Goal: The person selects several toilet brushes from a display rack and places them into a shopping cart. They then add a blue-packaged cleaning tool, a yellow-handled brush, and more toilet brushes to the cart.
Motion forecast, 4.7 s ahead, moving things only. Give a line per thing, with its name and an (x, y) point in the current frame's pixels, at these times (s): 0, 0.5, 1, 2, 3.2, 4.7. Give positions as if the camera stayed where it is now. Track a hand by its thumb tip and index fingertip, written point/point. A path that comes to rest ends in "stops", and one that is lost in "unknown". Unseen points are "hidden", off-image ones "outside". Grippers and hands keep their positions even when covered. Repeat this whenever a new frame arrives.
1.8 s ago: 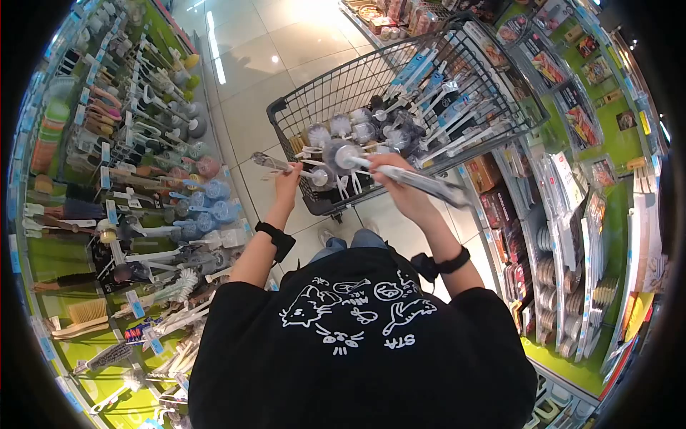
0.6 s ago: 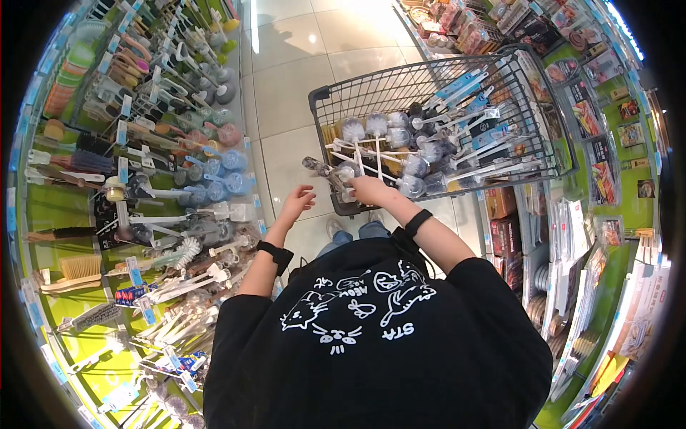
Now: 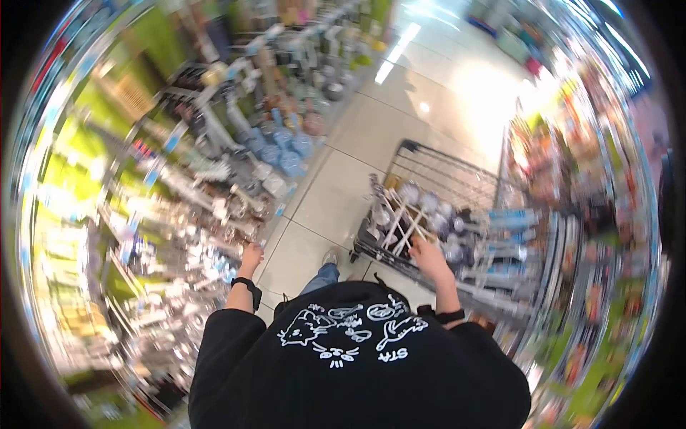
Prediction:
yellow brush with pale grip: hidden (78, 326) (78, 326) (78, 326) (75, 321) (99, 380)
left hand: (262, 249)/(259, 244) (245, 376)/(240, 370) outside (127, 383)/(125, 377) (83, 332)/(81, 328) (109, 385)/(104, 383)
right hand: (411, 250)/(414, 240) (313, 302)/(303, 287) (256, 386)/(244, 374) (143, 335)/(138, 321) (103, 345)/(100, 336) (68, 326)/(66, 318)

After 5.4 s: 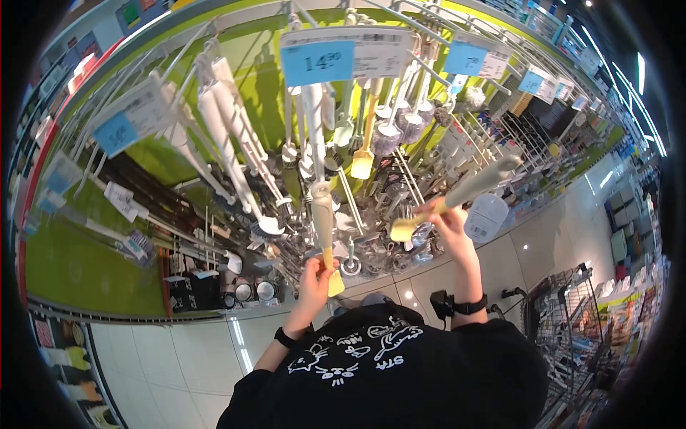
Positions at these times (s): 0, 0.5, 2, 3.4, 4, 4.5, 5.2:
yellow brush with pale grip: (326, 241) (466, 268) (577, 330) (575, 299) (560, 306) (554, 312) (549, 309)
yellow brush with pale grip: (450, 201) (469, 280) (552, 349) (562, 303) (551, 311) (545, 317) (542, 315)
left hand: (329, 270)/(327, 260) (446, 294)/(460, 278) (601, 337)/(608, 334) (588, 292)/(587, 287) (584, 314)/(582, 304) (578, 314)/(574, 313) (572, 310)/(569, 307)
right hand: (428, 216)/(426, 211) (481, 293)/(483, 284) (586, 344)/(590, 336) (595, 328)/(594, 325) (571, 317)/(571, 314) (568, 323)/(566, 320) (565, 318)/(563, 314)

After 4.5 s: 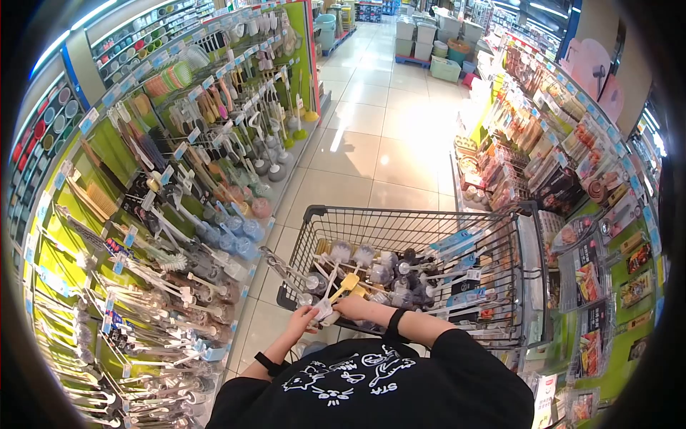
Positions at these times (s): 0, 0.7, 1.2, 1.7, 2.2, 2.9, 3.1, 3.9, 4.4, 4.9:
black wire shopping cart: (413, 271) (413, 271) (413, 271) (414, 273) (412, 274) (416, 276) (409, 278) (415, 281) (405, 285) (374, 300)
yellow brush with pale grip: (334, 297) (331, 295) (324, 288) (324, 287) (321, 292) stops
yellow brush with pale grip: (345, 298) (342, 299) (335, 298) (332, 297) (323, 304) stops
left hand: (318, 312)/(318, 311) (308, 312)/(306, 308) (280, 301)/(282, 300) (275, 301)/(275, 298) (263, 316)/(263, 310) (252, 342)/(253, 338) (276, 352)/(274, 344) (349, 353)/(352, 347) (334, 353)/(333, 349) (285, 359)/(285, 357)
right hand: (343, 312)/(337, 311) (331, 311)/(327, 307) (309, 309)/(309, 305) (299, 309)/(302, 304) (299, 321)/(301, 303) (312, 326)/(309, 319) (329, 335)/(327, 328) (382, 357)/(378, 351) (367, 360)/(364, 355) (318, 372)/(314, 368)

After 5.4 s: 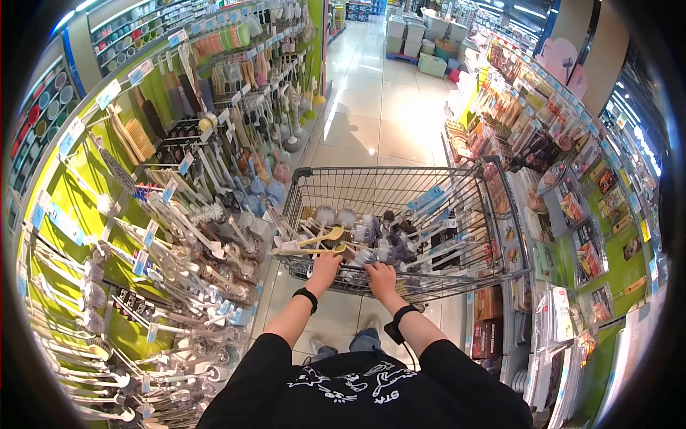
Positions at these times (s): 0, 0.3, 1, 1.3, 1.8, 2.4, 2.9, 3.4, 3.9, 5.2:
black wire shopping cart: (399, 231) (390, 233) (385, 244) (367, 256) (341, 260) stops
white brush with dark curved bristles: hidden hidden (85, 373) (85, 373) (85, 373) (85, 373) (77, 365) (93, 384) (127, 389) (159, 403)
left hand: (337, 264)/(338, 262) (333, 269)/(334, 265) (273, 394)/(254, 389) (246, 427)/(230, 425) outside (96, 407)/(90, 402) (74, 375)/(71, 374) (87, 403)/(84, 398) unknown
right hand: (370, 272)/(366, 268) (365, 275)/(362, 271) (355, 284)/(353, 268) (318, 310)/(314, 290) (234, 399)/(226, 385) (131, 391)/(124, 381) (86, 388)/(82, 383) (98, 407)/(91, 399) (108, 408)/(105, 408) (150, 427)/(143, 422)

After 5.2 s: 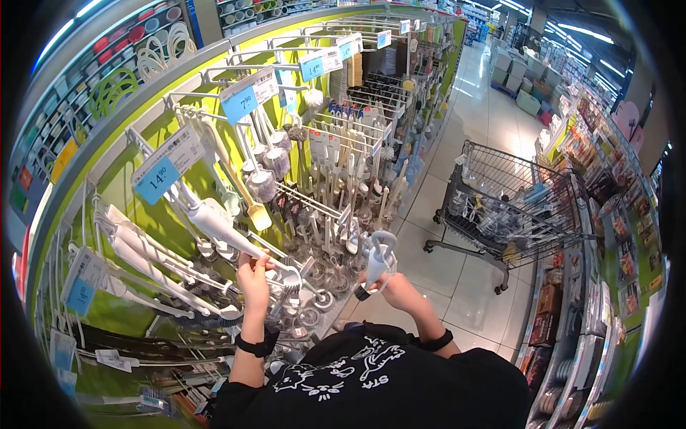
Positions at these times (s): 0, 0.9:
white brush with dark curved bristles: (376, 266) (463, 279)
white brush with dark curved bristles: (236, 238) (366, 284)
left hand: (263, 256)/(262, 252) (365, 283)/(364, 277)
right hand: (378, 285)/(369, 280) (478, 296)/(473, 291)

